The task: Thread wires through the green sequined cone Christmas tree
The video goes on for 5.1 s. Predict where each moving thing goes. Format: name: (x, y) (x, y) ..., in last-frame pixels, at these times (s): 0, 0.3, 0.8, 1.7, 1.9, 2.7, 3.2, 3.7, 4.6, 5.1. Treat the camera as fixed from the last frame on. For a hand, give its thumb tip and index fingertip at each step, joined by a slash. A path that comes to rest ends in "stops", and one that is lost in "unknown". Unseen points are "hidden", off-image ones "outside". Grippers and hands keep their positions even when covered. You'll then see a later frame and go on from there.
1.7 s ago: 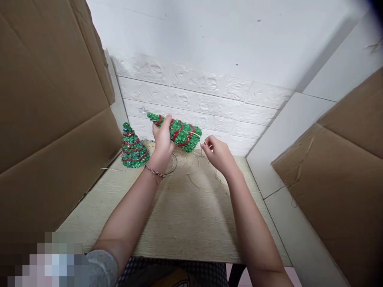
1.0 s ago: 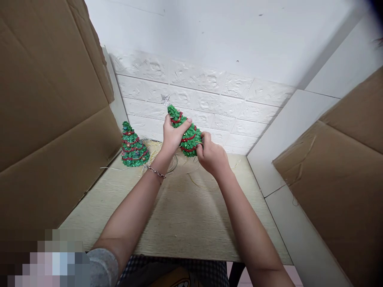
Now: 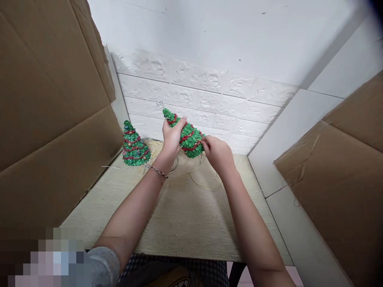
right hand: (204, 141)/(202, 144) (202, 143)/(200, 146) (201, 143)/(201, 140) (205, 139)/(202, 141) (203, 140)/(200, 142) (199, 140)/(198, 143) (198, 142)/(195, 144) (197, 144)/(200, 148) (188, 147)/(195, 154) (193, 148)/(196, 152)

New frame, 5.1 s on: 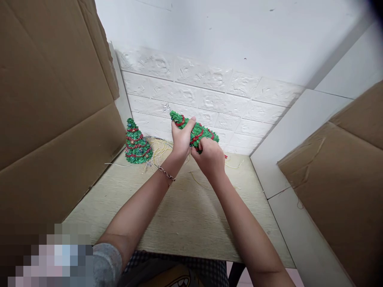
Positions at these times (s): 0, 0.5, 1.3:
right hand: (195, 147)/(199, 151) (197, 147)/(200, 150) (208, 136)/(214, 142)

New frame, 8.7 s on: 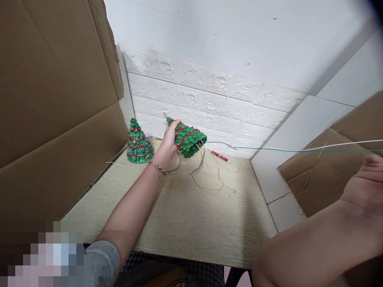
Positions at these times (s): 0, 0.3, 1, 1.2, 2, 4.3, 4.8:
green and white wires: (292, 150) (293, 153) (216, 173) (201, 177) (201, 181) (199, 186) (195, 186)

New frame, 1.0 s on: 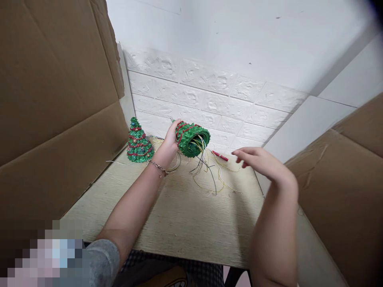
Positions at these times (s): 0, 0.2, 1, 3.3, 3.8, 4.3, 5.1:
green and white wires: (216, 173) (201, 176) (201, 181) (199, 186) (196, 185) stops
right hand: (234, 153)/(231, 159) (214, 164)/(200, 162) (190, 180)/(184, 179) unknown

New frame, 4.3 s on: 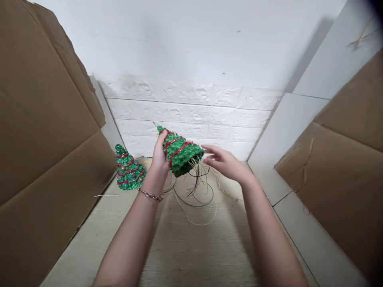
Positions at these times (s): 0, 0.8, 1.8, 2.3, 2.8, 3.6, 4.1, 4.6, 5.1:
green sequined cone Christmas tree: (182, 154) (184, 152) (176, 153) (174, 153) (177, 158) (187, 170) (181, 163) (178, 156) (175, 155)
thin yellow wire: hidden hidden (222, 171) (229, 168) (237, 159) (205, 165) (204, 158) (202, 147) (206, 151)
right hand: (204, 159)/(199, 146) (202, 161)/(199, 149) (217, 169)/(219, 172) (230, 171)/(229, 171) (232, 152)/(230, 156) (204, 164)/(205, 172) unknown

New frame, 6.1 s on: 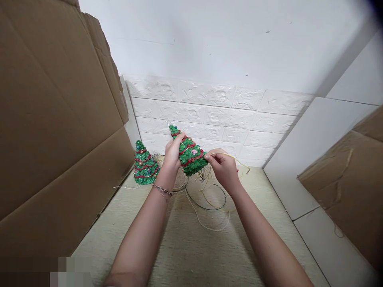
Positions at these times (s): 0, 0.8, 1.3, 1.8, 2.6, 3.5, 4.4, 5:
green sequined cone Christmas tree: (190, 154) (192, 155) (198, 156) (191, 152) (194, 155) (195, 156) stops
thin yellow wire: (229, 155) (231, 162) (234, 181) (231, 183) (234, 175) (224, 159) (226, 166) (227, 170)
left hand: (186, 133)/(186, 139) (189, 133)/(187, 139) (198, 134)/(197, 140) (184, 129)/(184, 135) (191, 132)/(190, 138) (192, 133)/(190, 140) (193, 133)/(191, 140) (196, 133)/(194, 140)
right hand: (206, 156)/(204, 161) (206, 157)/(204, 163) (211, 152)/(207, 141) (207, 162)/(213, 135) (206, 160)/(215, 169) (218, 153)/(221, 153) (218, 155)/(214, 155) (223, 147)/(220, 146)

